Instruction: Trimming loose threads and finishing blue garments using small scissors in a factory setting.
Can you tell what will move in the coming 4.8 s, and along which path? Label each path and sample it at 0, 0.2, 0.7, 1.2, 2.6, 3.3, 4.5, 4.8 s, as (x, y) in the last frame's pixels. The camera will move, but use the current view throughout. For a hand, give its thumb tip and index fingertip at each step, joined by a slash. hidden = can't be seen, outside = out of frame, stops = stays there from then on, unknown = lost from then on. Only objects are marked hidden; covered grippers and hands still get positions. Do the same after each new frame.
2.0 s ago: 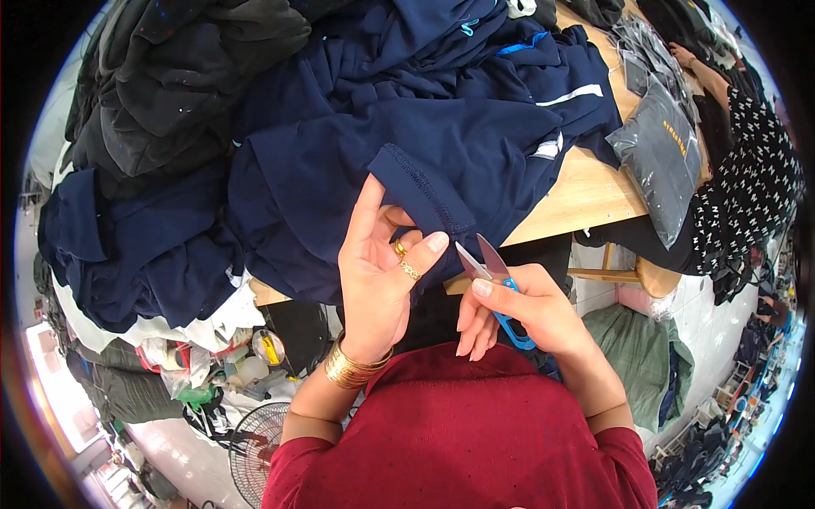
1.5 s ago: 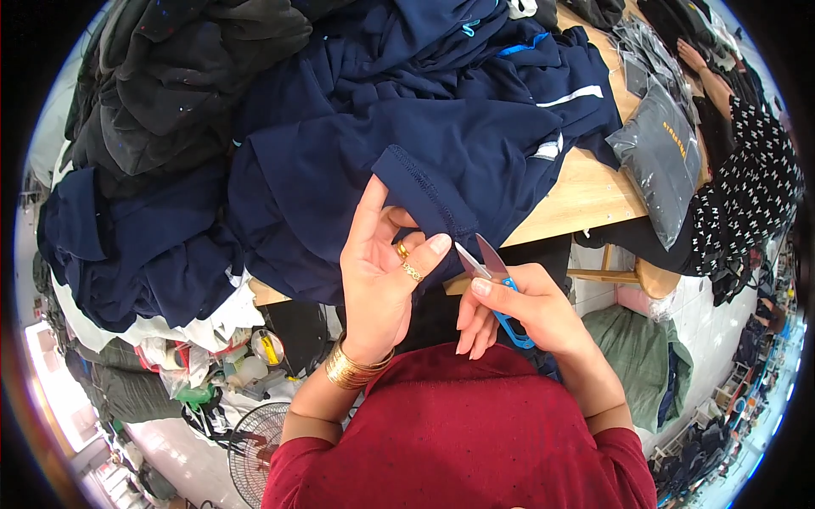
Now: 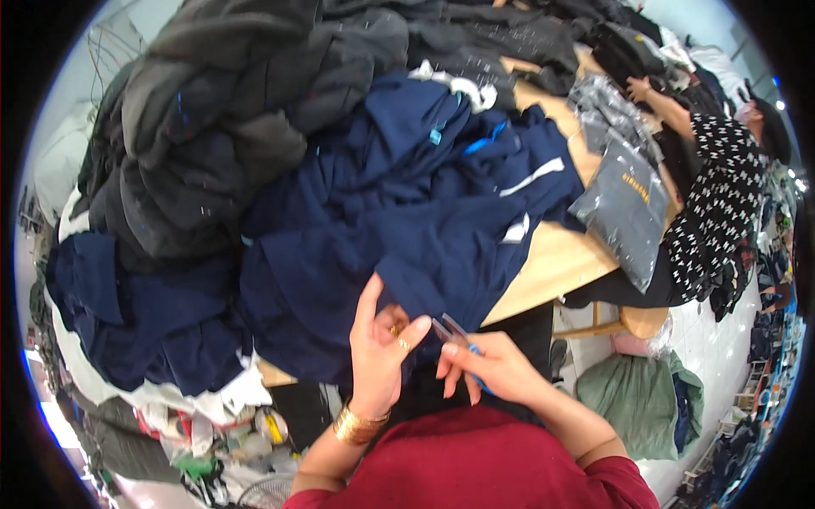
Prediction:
blue-handled thread snips: (463, 344) (459, 344) (471, 337) (505, 318) (477, 314) (501, 237) (378, 301) (371, 301)
navy track pants with white stripes: (382, 282) (379, 288) (389, 280) (377, 292) (353, 295) (362, 306) (394, 269) (410, 262)
left hand: (428, 322)/(383, 270) (425, 324)/(383, 271) (402, 313)/(361, 265) (421, 341)/(406, 286) (327, 338)/(331, 341) (244, 299)/(238, 291) (350, 318)/(342, 316) (346, 328)/(332, 326)
right hand: (449, 347)/(445, 372) (443, 347)/(441, 374) (458, 343)/(453, 367) (482, 324)/(473, 335) (449, 312)/(442, 306) (480, 251)/(480, 241) (369, 321)/(372, 305) (370, 323)/(376, 307)

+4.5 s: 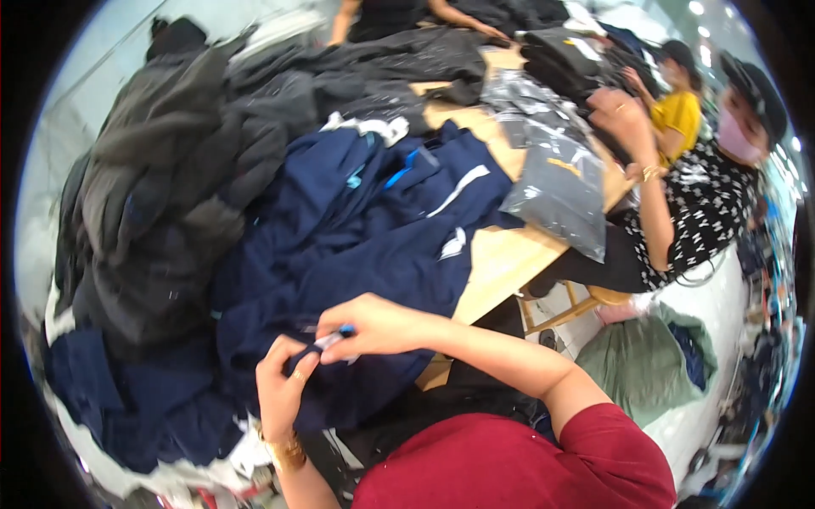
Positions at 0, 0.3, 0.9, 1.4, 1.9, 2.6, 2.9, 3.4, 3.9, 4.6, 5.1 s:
blue-handled thread snips: (334, 337) (328, 338) (352, 305) (321, 330) (295, 331) (296, 342) (296, 346) (305, 339) (301, 346) (307, 325) (372, 320)
navy track pants with white stripes: (341, 305) (355, 297) (293, 347) (289, 372) (280, 374) (278, 376) (277, 375) (280, 372) (281, 375) (269, 374) (300, 357)
left hand: (315, 358)/(308, 357) (314, 367)/(302, 368) (332, 358)/(330, 350) (331, 372)/(322, 358) (311, 368)/(309, 357) (310, 375)/(309, 355) (314, 365)/(310, 356) (315, 372)/(315, 358) (322, 367)/(318, 356) (299, 377)/(320, 376) (336, 377)/(346, 377)
right hand: (329, 355)/(330, 342) (332, 357)/(335, 343) (345, 332)/(356, 334) (327, 351)/(327, 341) (303, 350)/(303, 339) (289, 356)/(303, 345) (292, 362)/(300, 352) (307, 352)/(311, 344) (302, 365)/(313, 350) (311, 351)/(317, 347) (362, 349)/(361, 342)

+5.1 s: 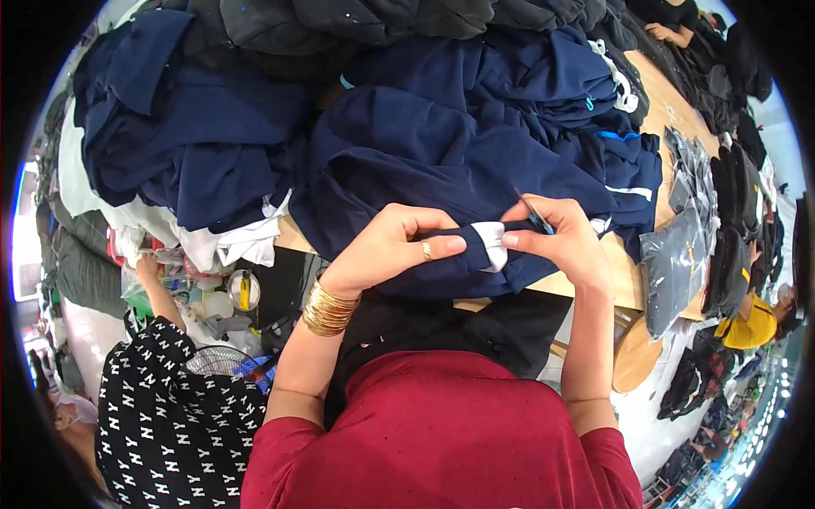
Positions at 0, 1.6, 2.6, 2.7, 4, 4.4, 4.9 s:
blue-handled thread snips: (539, 220) (620, 237) (558, 255) (557, 254) (525, 232) (510, 249) (532, 254)
navy track pants with white stripes: (433, 191) (462, 191) (468, 194) (471, 194) (440, 205) (434, 196) (428, 183)
left hand: (462, 241)/(461, 247) outside (524, 275)/(514, 258) (529, 277)/(516, 255) unknown
right hand: (506, 237)/(506, 229) (603, 230)/(602, 227) (533, 251)/(540, 264) (534, 250)/(542, 263) (515, 231)/(518, 224) (485, 259)/(507, 226) (517, 246)/(526, 241)

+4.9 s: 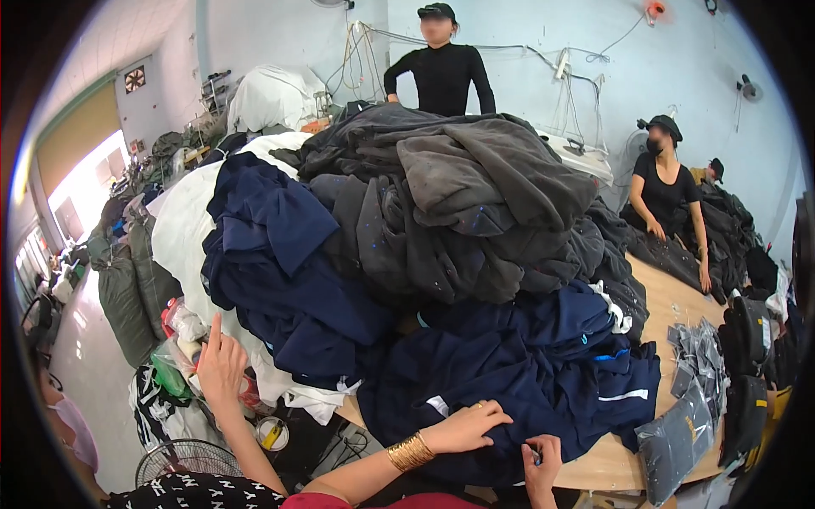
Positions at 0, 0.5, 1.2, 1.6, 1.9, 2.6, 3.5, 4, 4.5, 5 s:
blue-handled thread snips: (536, 454) (562, 457) (580, 398) (579, 410) (572, 409) (570, 400) (592, 386) (587, 381) (590, 395) (525, 462)
navy track pants with white stripes: (465, 401) (471, 405) (491, 407) (496, 412) (488, 410) (476, 402) (489, 414) (489, 409) (499, 416) (490, 399)
left hand: (493, 439)/(508, 420) (499, 432)/(494, 424) (515, 376)/(511, 384) (488, 376)/(484, 386) (465, 365)/(464, 373) (445, 357)/(442, 358) (487, 436)/(480, 427) (480, 378)/(476, 385) (491, 401)/(487, 398) (515, 397)/(523, 414)
right hand: (525, 449)/(532, 445) (554, 452)/(560, 448) (559, 403)/(557, 405) (557, 411)/(556, 414) (549, 412)/(550, 410) (543, 405)/(545, 404) (570, 392)/(572, 393) (564, 374)/(565, 365) (563, 394)/(563, 395) (525, 450)/(521, 431)

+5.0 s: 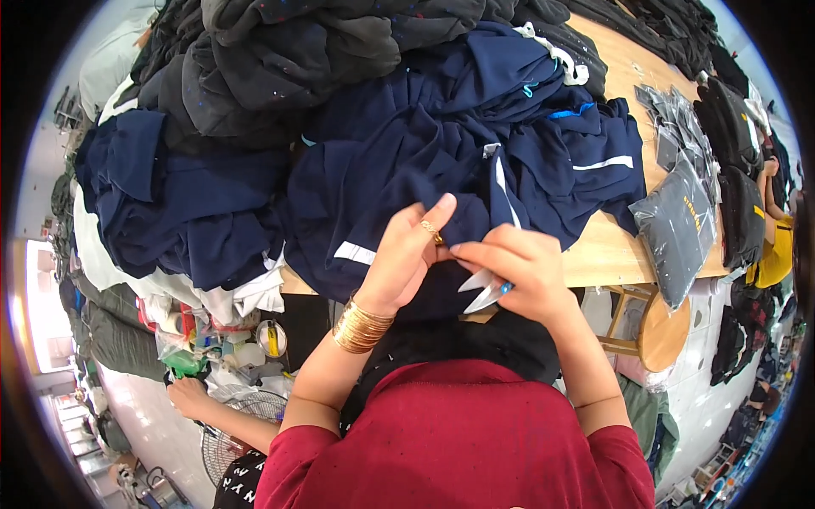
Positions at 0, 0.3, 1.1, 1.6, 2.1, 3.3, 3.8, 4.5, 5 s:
blue-handled thread snips: (494, 288) (526, 284) (555, 271) (524, 286) (497, 271) (520, 254) (512, 243) (505, 268) (502, 276)
left hand: (442, 195)/(466, 216) (425, 195)/(461, 207) (440, 219)/(457, 222) (454, 226)/(470, 229) (455, 222)/(467, 230) (458, 239)/(465, 230) (467, 231)/(479, 234) (458, 234)/(469, 235) (465, 234)/(473, 243)
right hand: (490, 267)/(470, 245) (512, 269)/(496, 247) (515, 269)/(520, 240) (504, 259)/(491, 235) (496, 258)/(487, 238) (500, 265)/(513, 231) (496, 256)/(505, 226) (487, 254)/(482, 234) (491, 262)/(489, 247)

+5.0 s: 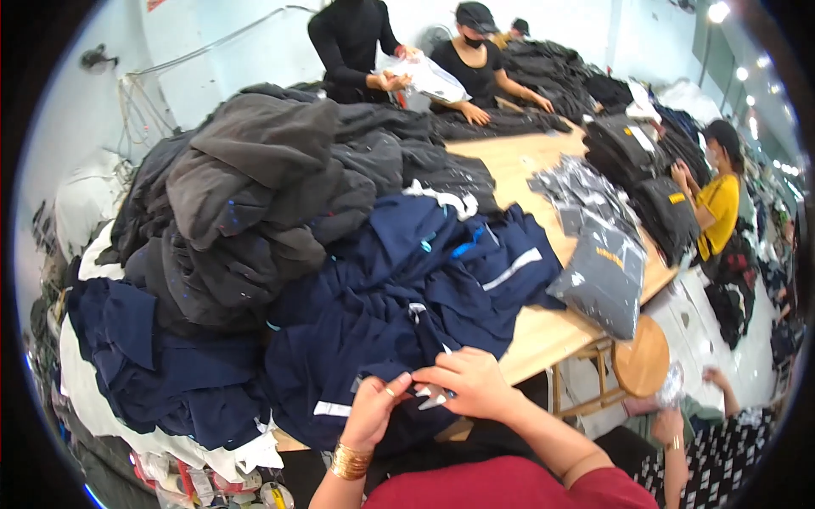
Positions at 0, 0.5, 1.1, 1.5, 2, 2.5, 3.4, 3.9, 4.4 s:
blue-handled thread snips: (439, 394) (421, 398) (415, 395) (415, 397) (417, 395) (430, 396) (464, 383) (476, 376) (465, 378)
navy track pants with white stripes: (363, 363) (378, 367) (375, 365) (379, 359) (376, 360) (359, 370) stops
left hand: (404, 374)/(414, 378) (393, 378)/(399, 378) (388, 374)/(393, 380) (386, 376)/(390, 381) (392, 373)/(389, 385) (400, 370)/(408, 376) (404, 365)/(411, 367) (413, 371)/(418, 372) (405, 372)/(413, 370)
right hand: (429, 388)/(421, 378) (423, 391)/(420, 383) (419, 387)/(413, 377) (414, 391)/(404, 382) (421, 390)/(406, 378) (429, 387)/(422, 382) (445, 378)/(431, 363) (448, 376)/(444, 364) (447, 396)/(459, 364)

